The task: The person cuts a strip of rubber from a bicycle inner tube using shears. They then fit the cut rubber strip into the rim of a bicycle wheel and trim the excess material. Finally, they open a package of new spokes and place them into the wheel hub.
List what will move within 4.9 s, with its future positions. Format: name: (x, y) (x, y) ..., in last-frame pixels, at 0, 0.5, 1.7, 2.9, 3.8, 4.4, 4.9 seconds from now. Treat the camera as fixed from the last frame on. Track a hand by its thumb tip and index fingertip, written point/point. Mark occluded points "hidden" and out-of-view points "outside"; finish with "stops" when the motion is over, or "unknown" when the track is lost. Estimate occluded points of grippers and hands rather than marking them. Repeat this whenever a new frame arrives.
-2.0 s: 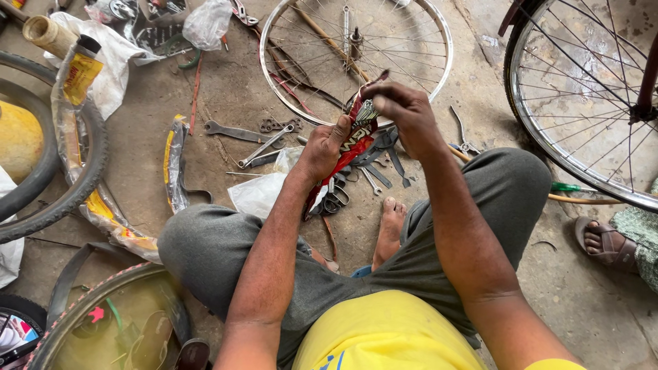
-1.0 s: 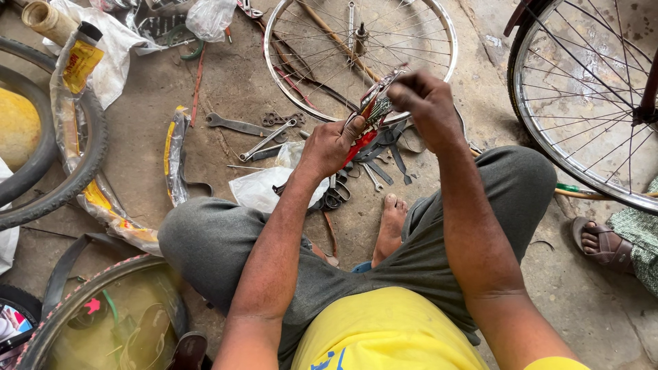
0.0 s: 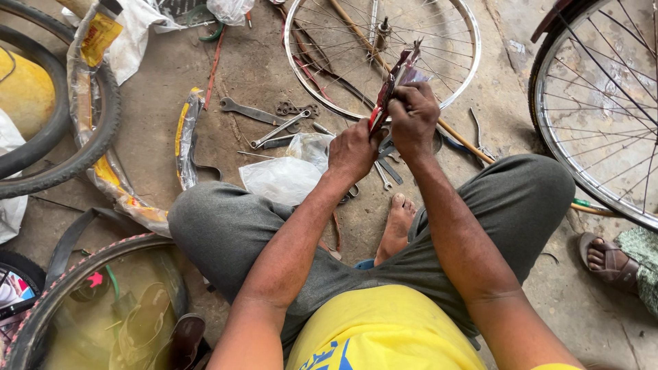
red spoke packet: (389, 98) (388, 94) (389, 119) (258, 145) stops
bare silver spoked bicycle wheel: (381, 37) (381, 37) (381, 37) (381, 37) (371, 48) (345, 91) (347, 94)
left hand: (384, 131)/(370, 135) (385, 129)/(372, 131) (385, 141)/(373, 142) (353, 84)/(343, 79) (361, 131)/(355, 132) (360, 165)/(351, 163) (342, 168)/(339, 166)
right hand: (393, 100)/(388, 94) (396, 90)/(394, 89) (439, 68)/(430, 74) (377, 124)/(376, 125) (437, 76)/(430, 87) (435, 39)/(432, 42) (415, 22)/(412, 21)

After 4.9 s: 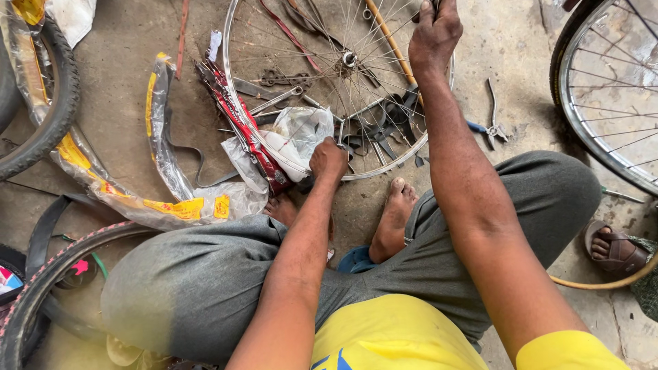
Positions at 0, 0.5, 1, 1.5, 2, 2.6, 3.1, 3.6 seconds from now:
bare silver spoked bicycle wheel: (343, 64) (343, 64) (345, 63) (346, 54) outside outside (273, 22) (281, 58)
thin new metal spoke: hidden hidden hidden hidden hidden (485, 74) (323, 114) (320, 139)
left hand: (337, 147)/(334, 143) (336, 147)/(336, 144) (338, 146)/(338, 144) (345, 124)/(343, 132) (361, 83)/(359, 92) (341, 75)/(357, 85) (283, 84)/(319, 93) (358, 185)/(352, 197)
right hand: outside outside (377, 11)/(384, 9) (396, 37)/(390, 32) outside (400, 51)/(404, 47) (318, 112)/(318, 122) (315, 141)/(322, 135)

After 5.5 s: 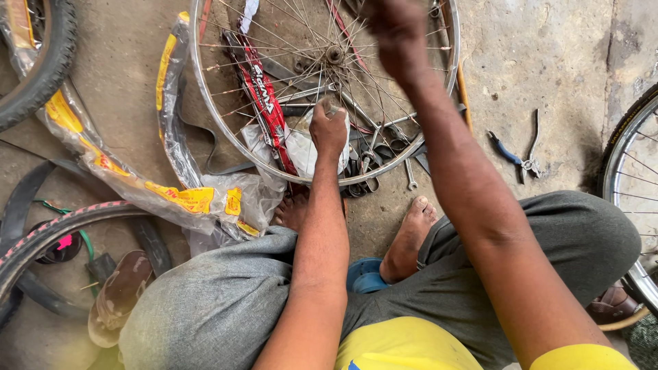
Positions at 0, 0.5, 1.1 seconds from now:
left hand: (344, 101)/(327, 85) (338, 107)/(318, 88) (347, 105)/(343, 108)
right hand: outside/(347, 0) outside (420, 40)/(421, 33)

